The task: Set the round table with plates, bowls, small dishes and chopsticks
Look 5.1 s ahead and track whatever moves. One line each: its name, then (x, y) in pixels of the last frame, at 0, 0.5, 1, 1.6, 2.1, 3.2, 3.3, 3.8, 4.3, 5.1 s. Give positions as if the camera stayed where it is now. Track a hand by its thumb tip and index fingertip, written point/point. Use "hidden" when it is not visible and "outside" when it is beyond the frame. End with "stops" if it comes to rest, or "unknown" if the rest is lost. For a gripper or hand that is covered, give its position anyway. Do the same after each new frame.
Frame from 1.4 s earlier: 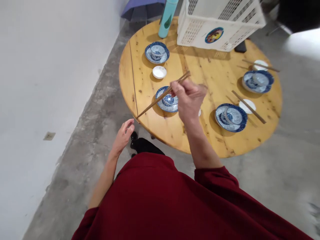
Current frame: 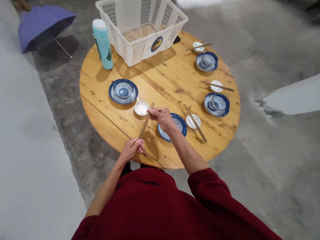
pair of brown wooden chopsticks: (146, 123) (143, 115) (143, 105) (143, 105) (143, 105) (142, 108) (142, 109) (141, 109) (141, 109) (139, 107)
left hand: (143, 140)/(144, 143) (138, 129)/(138, 134) (138, 116)/(138, 122) (137, 116)/(136, 120) (136, 116)/(136, 121) (117, 126)/(119, 129) (116, 127)/(118, 131) (116, 128)/(118, 131) (116, 127)/(118, 131) (118, 139)/(120, 143)
right hand: (147, 109)/(149, 114) (147, 100)/(150, 104) (148, 93)/(149, 96) (149, 92)/(150, 97) (149, 94)/(150, 97) (145, 107)/(142, 104) (144, 108)/(141, 106) (144, 109)/(141, 109) (143, 110)/(140, 110) (145, 153)/(140, 152)

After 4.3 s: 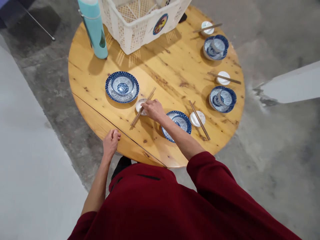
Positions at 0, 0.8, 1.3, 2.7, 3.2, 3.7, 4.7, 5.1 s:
pair of brown wooden chopsticks: (143, 107) (141, 106) (141, 106) (149, 100) (143, 98) (203, 95) (228, 119) (284, 119)
pair of brown wooden chopsticks: (199, 120) (199, 120) (199, 120) (199, 120) (199, 120) (199, 120) (217, 119) (256, 118)
left hand: (117, 130)/(119, 133) (120, 144)/(122, 147) (139, 148)/(139, 148) (149, 105)/(142, 99) (144, 102)/(140, 100) (199, 111)/(198, 114) (235, 121)/(228, 124) (293, 130)/(275, 132)
right hand: (145, 109)/(142, 108) (150, 156)/(144, 154) (161, 162)/(154, 159) unknown

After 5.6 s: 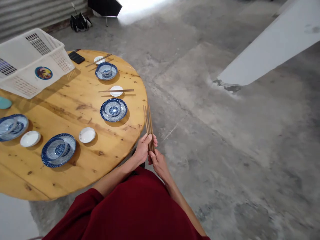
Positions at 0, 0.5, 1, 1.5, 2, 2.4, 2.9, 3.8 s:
pair of brown wooden chopsticks: (148, 128) (139, 105) (120, 95) (116, 100) (123, 88) (132, 71) (141, 59) (142, 47)
pair of brown wooden chopsticks: (117, 91) (117, 91) (117, 91) (117, 94) (124, 80) (134, 68) hidden hidden
left hand: (153, 134)/(154, 138) (147, 103)/(151, 110) (126, 88)/(132, 98) (120, 93)/(128, 100) (125, 79)/(129, 84) (138, 60)/(143, 67) (149, 50)/(151, 61) (149, 35)/(150, 44)
right hand: (149, 150)/(149, 156) (148, 120)/(150, 128) (143, 99)/(144, 106) (129, 96)/(131, 95) (139, 85)/(141, 90) (149, 79)/(152, 84) (156, 70)/(154, 76) (154, 60)/(155, 62)

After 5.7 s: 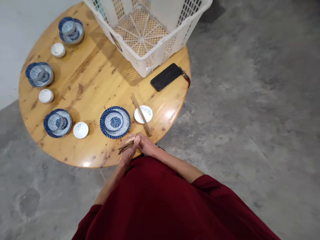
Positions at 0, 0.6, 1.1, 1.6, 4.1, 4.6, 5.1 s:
pair of brown wooden chopsticks: (127, 145) (123, 127) (122, 122) (128, 126) (139, 136) (134, 137) (151, 121)
pair of brown wooden chopsticks: (142, 114) (140, 113) (132, 117) hidden hidden hidden hidden
right hand: (135, 145)/(133, 142) (145, 130)/(148, 136) (138, 140)/(141, 145) (139, 141)/(139, 136) (124, 137)/(130, 140) (122, 139)/(126, 141) (139, 127)/(142, 135)

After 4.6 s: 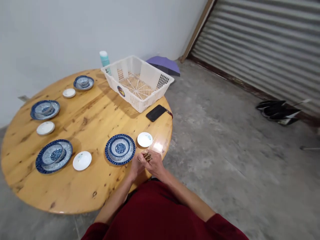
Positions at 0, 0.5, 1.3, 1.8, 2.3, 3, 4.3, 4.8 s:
pair of brown wooden chopsticks: (147, 156) (160, 140) (197, 120) (178, 108) (162, 49) (152, 87) hidden (152, 89)
left hand: (148, 160)/(147, 162) (169, 155)/(161, 155) (207, 135)/(197, 144) (191, 124)/(185, 131) (162, 133)/(161, 135) (155, 123)/(153, 122) stops
right hand: (140, 155)/(141, 160) (154, 143)/(156, 151) (201, 112)/(198, 122) (182, 113)/(181, 121) (157, 58)/(161, 62) (151, 90)/(152, 93) unknown

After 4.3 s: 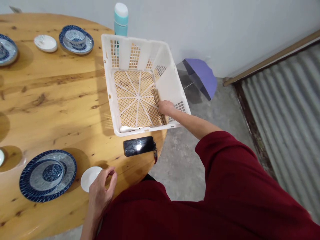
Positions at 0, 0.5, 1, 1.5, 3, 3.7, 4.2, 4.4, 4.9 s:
left hand: (115, 174)/(115, 170) (114, 175)/(114, 171) (113, 180)/(113, 175) (80, 205)/(84, 199) outside outside outside outside outside

